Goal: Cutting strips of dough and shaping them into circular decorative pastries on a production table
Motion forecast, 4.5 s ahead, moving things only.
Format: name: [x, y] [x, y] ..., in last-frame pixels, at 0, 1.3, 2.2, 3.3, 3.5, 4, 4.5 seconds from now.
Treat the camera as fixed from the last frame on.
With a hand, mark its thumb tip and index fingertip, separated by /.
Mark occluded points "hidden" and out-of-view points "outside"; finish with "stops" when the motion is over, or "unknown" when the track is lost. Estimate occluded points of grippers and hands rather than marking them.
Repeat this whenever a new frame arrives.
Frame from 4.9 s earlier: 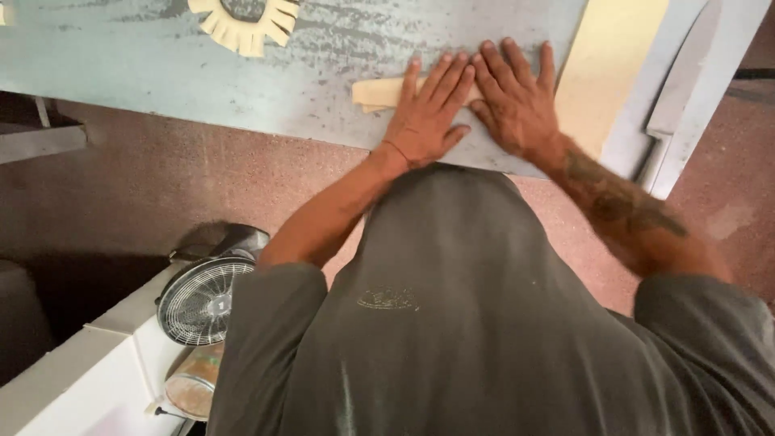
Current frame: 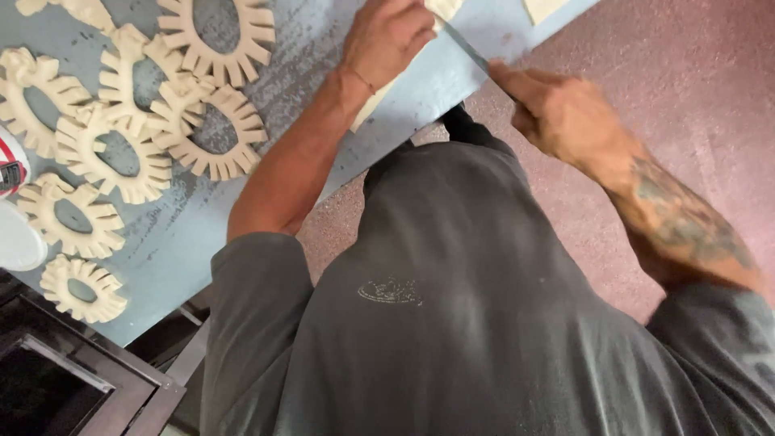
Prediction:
folded dough strip: [414, 55] hidden [394, 68] [375, 82] [368, 96] [365, 99] [366, 87]
large steel knife: [487, 68] [453, 129] [444, 165] [411, 181] [412, 190] [393, 186] [408, 173]
right hand: [525, 103]/[494, 66] [481, 133]/[451, 93] [470, 164]/[436, 121] [439, 183]/[407, 143] [443, 187]/[413, 150] [423, 179]/[394, 144] [444, 183]/[410, 145]

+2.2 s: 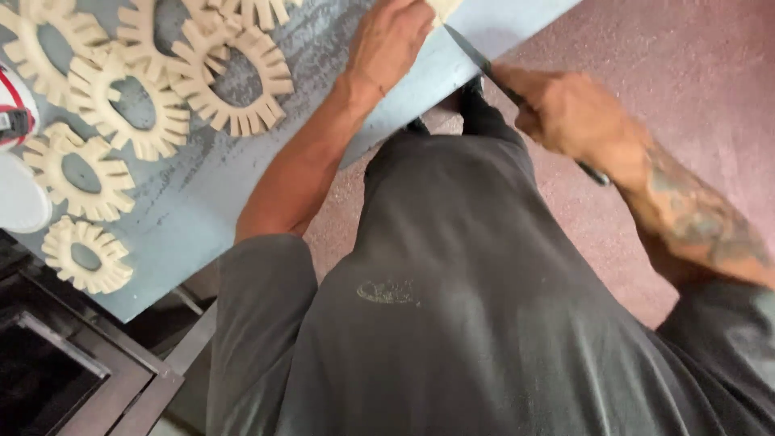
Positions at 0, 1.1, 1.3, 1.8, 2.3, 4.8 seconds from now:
folded dough strip: [436, 15] [415, 30] [408, 43] [404, 46] [406, 33] outside
large steel knife: [509, 90] [466, 114] [473, 115] [445, 119] [460, 109] outside
left hand: [422, 21]/[416, 36] [404, 53]/[393, 58] [395, 69]/[384, 70] [396, 70]/[392, 67] [389, 76]/[387, 72] outside
right hand: [523, 109]/[486, 62] [486, 134]/[451, 89] [493, 134]/[461, 91] [468, 128]/[437, 89] [489, 136]/[454, 93] outside

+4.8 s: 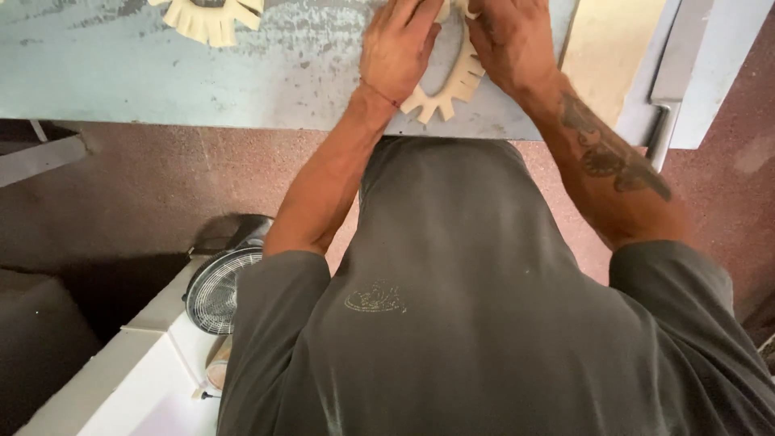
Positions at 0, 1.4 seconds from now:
folded dough strip: [453, 80] [455, 64]
left hand: [427, 16]/outside [449, 7]/outside
right hand: [482, 6]/[484, 14] outside

